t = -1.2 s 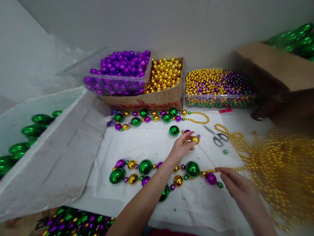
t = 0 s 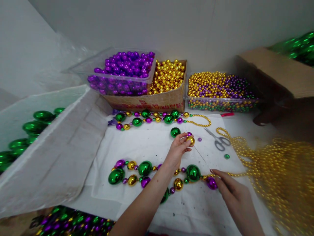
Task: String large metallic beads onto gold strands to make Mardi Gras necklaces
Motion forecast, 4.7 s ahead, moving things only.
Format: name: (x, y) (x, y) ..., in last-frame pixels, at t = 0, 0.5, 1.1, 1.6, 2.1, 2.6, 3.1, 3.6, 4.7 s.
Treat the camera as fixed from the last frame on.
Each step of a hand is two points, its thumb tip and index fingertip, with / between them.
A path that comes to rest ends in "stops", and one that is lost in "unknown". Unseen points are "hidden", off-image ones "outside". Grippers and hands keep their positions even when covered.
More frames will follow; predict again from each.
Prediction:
long thin beading needle: (204, 159) (203, 160) (200, 137) (250, 116) (237, 129) (241, 131) (218, 139) hidden hidden
medium gold bead: (190, 141) (192, 142) (209, 155) (226, 163) (234, 176) stops
large green bead: (175, 133) (175, 133) (175, 133) (175, 133) (175, 133) (176, 133) (177, 133) (182, 143) (184, 143)
left hand: (192, 141)/(188, 135) (193, 141)/(190, 137) (201, 136)/(206, 138) (198, 138)/(201, 135) (181, 138)/(187, 134) (182, 133)/(185, 126) (176, 127)/(177, 128) (184, 142)/(183, 137) (202, 137)/(205, 137)
right hand: (215, 179)/(211, 172) (212, 176)/(207, 172) (212, 153)/(209, 144) (238, 147)/(236, 148) (243, 161)/(240, 161) (246, 161)/(243, 161) (228, 162)/(224, 160) (249, 164)/(248, 162) (244, 171)/(237, 170)

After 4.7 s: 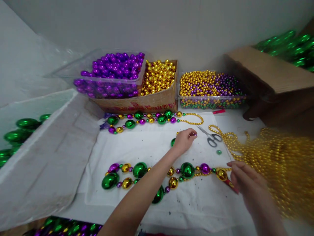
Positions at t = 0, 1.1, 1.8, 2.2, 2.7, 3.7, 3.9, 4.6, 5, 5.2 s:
long thin beading needle: hidden (203, 156) (197, 131) (188, 130) (203, 130) (189, 158) (189, 157) (193, 161) (192, 157) (195, 158)
medium gold bead: (222, 175) (222, 175) (201, 155) (190, 153) (199, 161) hidden hidden hidden hidden (199, 186)
small purple bead: (194, 136) (187, 135) (200, 150) (195, 154) hidden hidden hidden hidden hidden hidden
large green bead: (174, 143) (174, 143) (174, 143) (174, 143) (177, 144) (172, 136) (171, 136) (177, 139) (179, 141) (185, 146)
left hand: (195, 136)/(197, 136) (187, 136)/(186, 133) (200, 134)/(201, 135) (190, 128)/(193, 129) (181, 141)/(177, 140) (170, 135)/(170, 131) (170, 135)/(170, 132) (179, 143)/(172, 128) (182, 146)/(174, 127) (189, 149)/(182, 130)
right hand: (233, 166)/(228, 165) (219, 175)/(214, 172) (208, 149)/(205, 146) (195, 145)/(194, 148) (206, 148)/(202, 148) (203, 182)/(198, 172) (203, 180)/(198, 171) (201, 177)/(197, 170) (200, 174)/(197, 169) (197, 165)/(198, 163)

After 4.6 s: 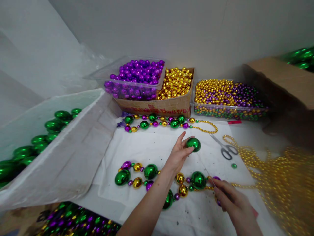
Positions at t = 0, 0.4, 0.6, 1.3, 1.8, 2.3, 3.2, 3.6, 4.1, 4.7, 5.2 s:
multicolored bead necklace on gold strand: (198, 180) (198, 180) (198, 180) (199, 181) (199, 172) (188, 169) (201, 170) (189, 165) (175, 158) (173, 156) (171, 156)
long thin beading needle: (207, 170) (206, 166) (209, 167) (231, 123) (268, 107) outside outside outside (287, 140) (274, 137) (245, 144)
medium gold bead: hidden hidden (217, 197) (209, 159) (209, 156) (211, 155) (242, 167) (229, 162) (208, 163) (204, 164) (200, 164)
small purple bead: hidden hidden hidden (215, 157) (217, 151) (231, 154) (257, 167) (242, 163) (217, 165) (213, 166) (208, 167)
large green bead: (193, 145) (196, 147) (203, 153) (219, 150) (224, 142) (243, 151) (261, 168) (255, 164) (226, 170) (220, 178) (215, 177)
left hand: (194, 149)/(187, 133) (198, 153)/(189, 132) (204, 157)/(197, 136) (237, 118)/(241, 121) (219, 165)/(223, 160) (215, 165)/(214, 159) (202, 172)/(198, 148) (178, 167)/(181, 164) (167, 156)/(167, 155) (229, 188)/(226, 171) (191, 141)/(195, 140)
right hand: (215, 188)/(210, 181) (214, 185)/(210, 179) (211, 175)/(212, 173) (223, 139)/(220, 141) (236, 127)/(234, 130) (277, 136)/(273, 143) (303, 150)/(298, 156) outside (263, 164)/(265, 170) (255, 167)/(256, 171) (244, 167)/(241, 170)

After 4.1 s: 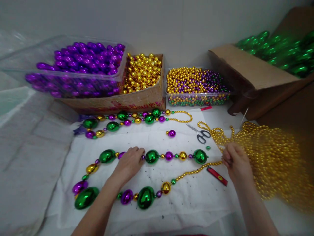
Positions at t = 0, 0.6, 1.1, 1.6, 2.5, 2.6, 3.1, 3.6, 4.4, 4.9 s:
long thin beading needle: (243, 120) (233, 119) (213, 129) (186, 152) (183, 155) (182, 154) (177, 134) (186, 128) (197, 132) (191, 150)
medium gold bead: (183, 156) (178, 158) (174, 160) stops
small purple bead: (190, 157) (185, 160) (179, 163) stops
large green bead: (200, 157) (196, 165) (192, 166) (192, 166) (192, 166) (192, 166) (190, 151) (188, 153) (187, 167) (187, 167)
small gold bead: (167, 133) (167, 133) (168, 134) (169, 135) (170, 137) (170, 138) (191, 150) (195, 146) (204, 158) hidden
left hand: (143, 158)/(144, 156) (204, 172)/(201, 156) (168, 135)/(171, 134) (168, 137)/(170, 133) (169, 139)/(166, 133) (172, 140)/(168, 133) (181, 136)/(180, 137) (182, 124)/(184, 124) (175, 134)/(173, 131) (167, 129)/(169, 129)
right hand: (228, 144)/(229, 149) (222, 148)/(223, 151) (214, 150)/(212, 153) (197, 167)/(192, 162) (195, 172)/(191, 167) (193, 169)/(190, 166) (192, 147)/(189, 142) (193, 139)/(193, 140) (204, 148)/(203, 147) (197, 162)/(195, 160)

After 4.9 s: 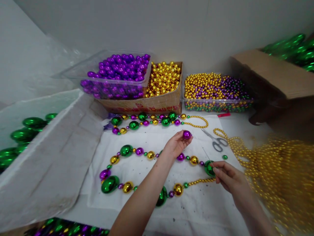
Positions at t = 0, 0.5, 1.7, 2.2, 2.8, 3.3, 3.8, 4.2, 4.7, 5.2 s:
long thin beading needle: (207, 155) (202, 159) (204, 156) (202, 132) (216, 135) hidden hidden hidden (263, 124) (207, 160)
medium gold bead: (194, 160) (194, 160) (194, 160) (194, 160) (197, 159) (193, 169) hidden hidden hidden (186, 173)
small purple bead: (202, 163) (202, 163) (202, 163) (202, 163) (205, 158) hidden hidden hidden hidden (193, 178)
large green bead: (210, 168) (210, 168) (210, 168) (214, 163) (212, 153) (215, 167) (210, 170) (206, 172) (202, 173) (202, 173)
small gold bead: hidden hidden hidden hidden hidden (222, 164) hidden hidden hidden (210, 169)
medium purple bead: (186, 135) (188, 135) (198, 141) (209, 148) (222, 147) (231, 161) (227, 166) (221, 168) (218, 170) (218, 170)
small green bead: (225, 157) (225, 157) (225, 157) (225, 157) (225, 157) (225, 157) (225, 157) (225, 157) (224, 153) (193, 135)
left hand: (184, 132)/(186, 131) (185, 134)/(185, 131) (197, 141)/(194, 132) (206, 131)/(207, 133) (216, 127)/(218, 125) (228, 181)/(217, 172) (235, 174)/(234, 169) (224, 175)/(224, 170) (225, 157)/(227, 155) (192, 136)/(195, 135)
right hand: (213, 168)/(211, 166) (211, 174)/(209, 173) (208, 165)/(207, 165) (218, 151)/(214, 149) (225, 143)/(224, 145) (248, 151)/(248, 153) (249, 158)/(249, 158) (263, 159)/(260, 159) (243, 165)/(238, 164) (218, 179)/(211, 173)

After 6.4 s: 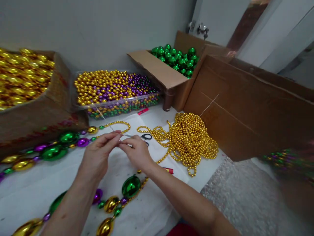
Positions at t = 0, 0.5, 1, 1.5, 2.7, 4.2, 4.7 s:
multicolored bead necklace on gold strand: (98, 195) (96, 202) (60, 214) (63, 219) outside outside (73, 221)
long thin beading needle: (105, 119) (102, 143) (109, 126) hidden hidden hidden hidden
medium gold bead: (111, 204) (111, 204) (111, 204) (101, 223) outside hidden hidden
small purple bead: (124, 200) (124, 200) (124, 200) (116, 215) outside hidden hidden
large green bead: (132, 186) (132, 186) (124, 197) (115, 202) outside hidden hidden
small gold bead: (139, 172) (133, 175) (122, 183) (104, 192) outside hidden hidden
medium purple bead: hidden (133, 168) (125, 172) (97, 192) outside hidden hidden
small green bead: (125, 161) (123, 163) (120, 166) (78, 197) outside hidden hidden
left hand: (121, 138)/(120, 137) (108, 148)/(109, 149) (114, 150)/(122, 145) (91, 162)/(93, 168) outside unknown
right hand: (119, 145)/(117, 145) (115, 157)/(117, 158) (110, 143)/(114, 145) (151, 129)/(153, 132) unknown

